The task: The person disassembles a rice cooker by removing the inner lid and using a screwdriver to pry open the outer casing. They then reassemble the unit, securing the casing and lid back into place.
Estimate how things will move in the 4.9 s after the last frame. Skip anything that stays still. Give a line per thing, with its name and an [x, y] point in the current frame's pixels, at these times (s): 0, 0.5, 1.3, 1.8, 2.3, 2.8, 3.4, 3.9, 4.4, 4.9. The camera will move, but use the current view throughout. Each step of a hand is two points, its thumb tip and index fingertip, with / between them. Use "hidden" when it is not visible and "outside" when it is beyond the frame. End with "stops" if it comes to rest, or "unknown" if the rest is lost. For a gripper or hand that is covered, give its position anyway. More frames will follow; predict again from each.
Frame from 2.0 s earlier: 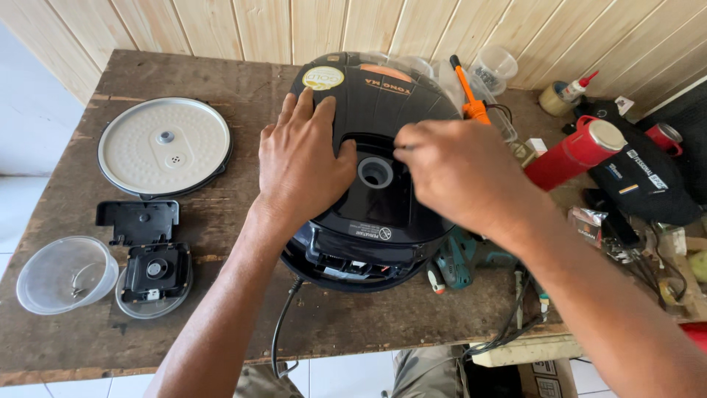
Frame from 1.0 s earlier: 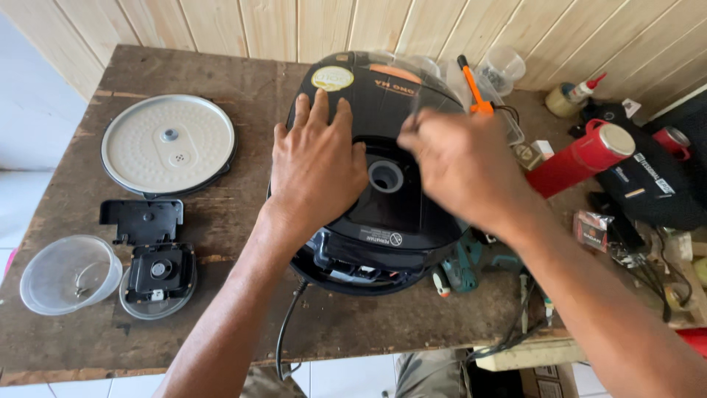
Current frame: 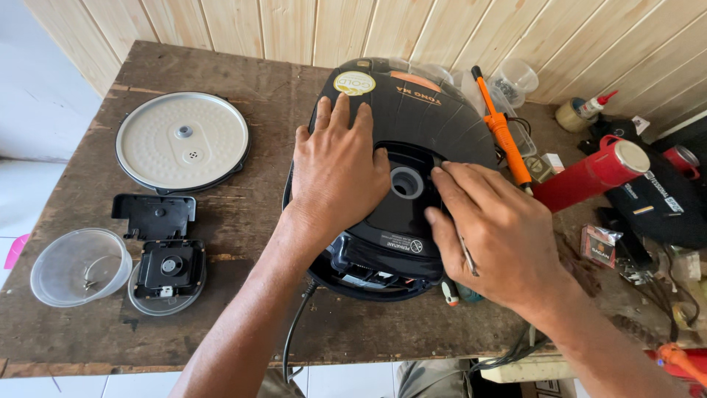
black rice cooker with hinged lid: [398, 171] [396, 171] [391, 179] [391, 180] [390, 180] [390, 180] [395, 176] [420, 162] [438, 188] [435, 184]
metal pry tool: [463, 245] [436, 179] [434, 178] [432, 180] [431, 181] [431, 182] [477, 209] [549, 171] [579, 357] [608, 369]
left hand: [379, 153]/[362, 112] [377, 143]/[364, 95] [333, 149]/[311, 104] [330, 150]/[312, 109] [329, 151]/[312, 110] [329, 151]/[312, 110] [328, 150]/[311, 108] [330, 141]/[306, 74] [333, 166]/[314, 107] [337, 148]/[328, 106]
right hand: [435, 206]/[435, 174] [410, 268]/[429, 204] [416, 257]/[429, 201] [417, 258]/[429, 202] [417, 257]/[429, 202] [418, 257]/[430, 202] [466, 209]/[453, 184] [486, 159]/[470, 150] [499, 277]/[500, 248] [534, 321]/[515, 292]

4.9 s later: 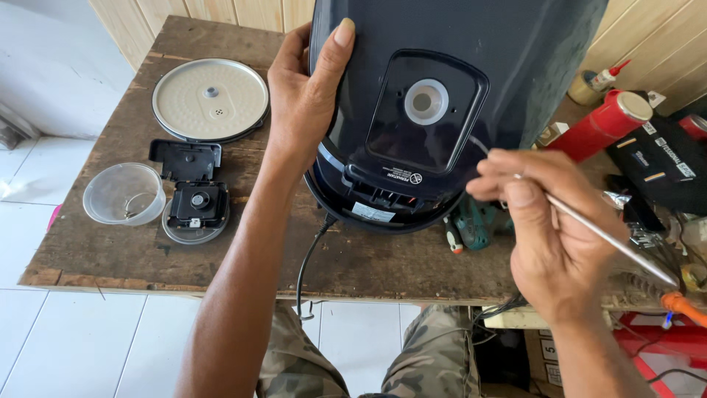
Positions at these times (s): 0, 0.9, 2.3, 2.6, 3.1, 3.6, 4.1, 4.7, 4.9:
metal pry tool: [572, 213] [496, 196] [465, 123] [466, 102] [450, 92] [453, 92] [467, 92] [476, 124] [466, 124]
left hand: [343, 33]/[338, 26] [343, 30]/[341, 27] [341, 30]/[342, 23] [340, 34]/[341, 21] [391, 128]/[388, 105] [403, 171]/[405, 183] [410, 168]/[405, 185] [396, 186]/[404, 194] [396, 190]/[401, 198]
right hand: [511, 183]/[495, 163] [443, 181]/[434, 177] [417, 154]/[418, 164] [454, 91]/[460, 95] [446, 74]/[455, 77] [446, 89]/[479, 41] [460, 83]/[499, 22] [473, 101]/[513, 67] [465, 103]/[497, 61]

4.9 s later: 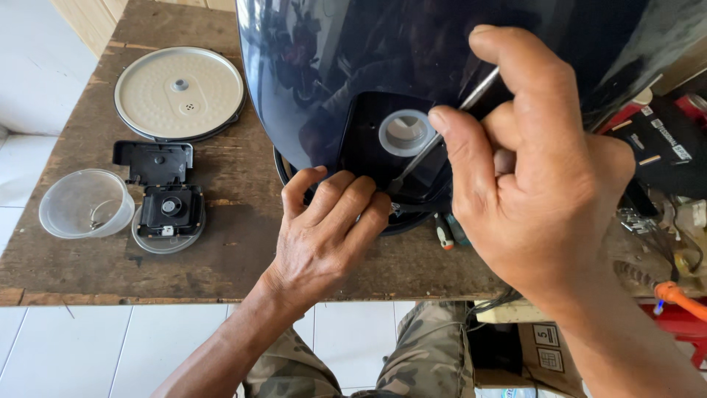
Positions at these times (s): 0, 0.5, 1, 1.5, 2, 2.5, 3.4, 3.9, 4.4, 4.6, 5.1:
black rice cooker with hinged lid: [409, 88] [414, 85] [417, 86] [414, 88] [420, 91] [422, 90] [412, 90] [394, 99] [390, 104] [388, 111] [384, 114]
metal pry tool: [447, 127] [462, 148] [469, 155] [463, 178] [467, 188] [580, 228] [521, 266] [481, 231] [477, 186] [476, 183] [473, 169]
left hand: [374, 199]/[380, 206] [370, 212]/[379, 209] [366, 205]/[279, 142] [369, 209]/[316, 142] [365, 211]/[316, 153] [362, 203]/[316, 158] [389, 56]/outside [389, 57]/outside [391, 67]/[286, 3] [389, 73]/[294, 20] [384, 79]/[294, 29]
right hand: [446, 102]/[481, 53] [462, 124]/[488, 129] [471, 134]/[489, 145] [456, 168]/[458, 160] [441, 186]/[442, 187] [603, 249]/[577, 209] [498, 299]/[497, 232] [488, 255]/[484, 211] [510, 193]/[489, 175] [514, 182]/[488, 170] [524, 184]/[480, 165]

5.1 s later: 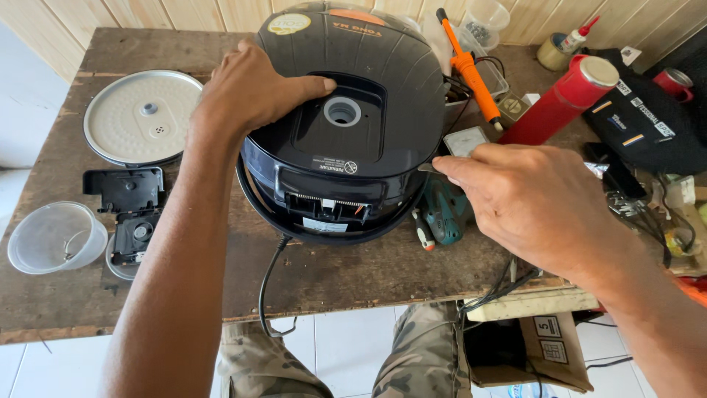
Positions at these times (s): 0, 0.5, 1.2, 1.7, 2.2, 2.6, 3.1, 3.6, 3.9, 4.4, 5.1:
black rice cooker with hinged lid: [342, 119] [342, 115] [337, 118] [341, 112] [342, 115] [342, 112] [340, 107] [344, 101] [343, 107] [351, 92] [349, 105]
metal pry tool: [431, 168] [571, 142] [477, 158] [425, 167] [435, 156] [437, 153] [437, 154] [436, 155] [435, 156] [447, 157] [446, 147]
left hand: [334, 86]/[243, 43] [327, 83]/[262, 72] [319, 79]/[253, 61] [320, 75]/[256, 63] [321, 76]/[254, 63] [321, 77]/[254, 61] [317, 79]/[259, 62] [316, 77]/[256, 52] [320, 75]/[250, 48] [354, 100]/[313, 23] [377, 79]/[341, 11]
right hand: [482, 179]/[438, 163] [456, 176]/[459, 190] [452, 187]/[439, 167] [456, 183]/[433, 157] [466, 168]/[440, 149] [473, 166]/[444, 147] [479, 148]/[480, 181] [466, 160]/[441, 145] [461, 161]/[443, 146] [492, 151]/[464, 141] [499, 139]/[481, 157]

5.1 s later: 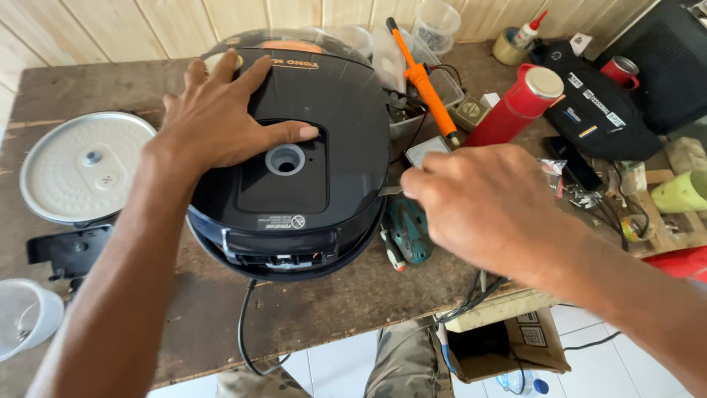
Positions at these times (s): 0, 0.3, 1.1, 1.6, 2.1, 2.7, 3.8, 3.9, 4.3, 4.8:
black rice cooker with hinged lid: [293, 153] [295, 157] [291, 148] [292, 144] [291, 143] [291, 144] [284, 142] [284, 142] [287, 142] [292, 102]
metal pry tool: [393, 190] [393, 190] [391, 188] [390, 187] [388, 186] [399, 155] [384, 157] [381, 158] [386, 155] [402, 161]
left hand: [314, 130]/[272, 54] [314, 135]/[274, 59] [314, 124]/[266, 53] [318, 124]/[269, 59] [316, 124]/[267, 57] [313, 122]/[266, 57] [303, 124]/[260, 50] [306, 123]/[262, 50] [303, 121]/[258, 26] outside
right hand: [443, 181]/[429, 196] [421, 192]/[431, 213] [407, 194]/[405, 196] [404, 194]/[400, 192] [400, 194]/[397, 192] [417, 164]/[414, 160] [389, 164]/[386, 157] [388, 167]/[384, 154] [392, 161]/[387, 154] [410, 167]/[407, 169]

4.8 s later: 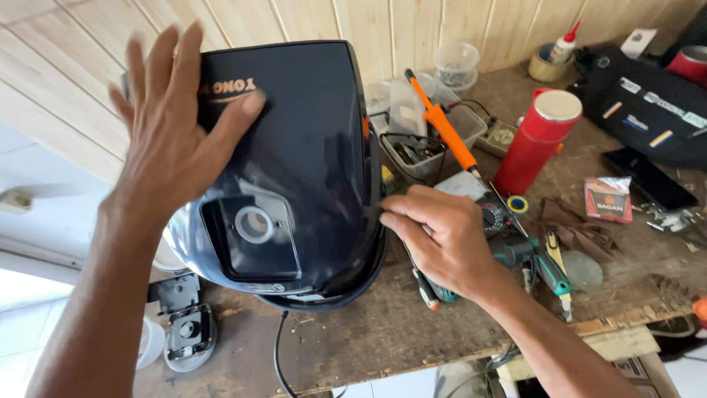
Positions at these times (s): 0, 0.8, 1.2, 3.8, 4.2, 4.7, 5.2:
black rice cooker with hinged lid: [276, 177] [232, 251] [248, 236] hidden [187, 243] [207, 237] [193, 243]
metal pry tool: [377, 209] [377, 258] [373, 256] hidden [334, 209] [336, 188] [332, 220]
left hand: [255, 103]/[207, 34] [311, 104]/[182, 159] [307, 102]/[183, 152] unknown
right hand: [383, 214]/[383, 215] [382, 262]/[376, 263] [381, 255]/[375, 265] [404, 214]/[428, 239] [334, 212]/[340, 219] [333, 205]/[377, 212] [336, 218]/[356, 240]

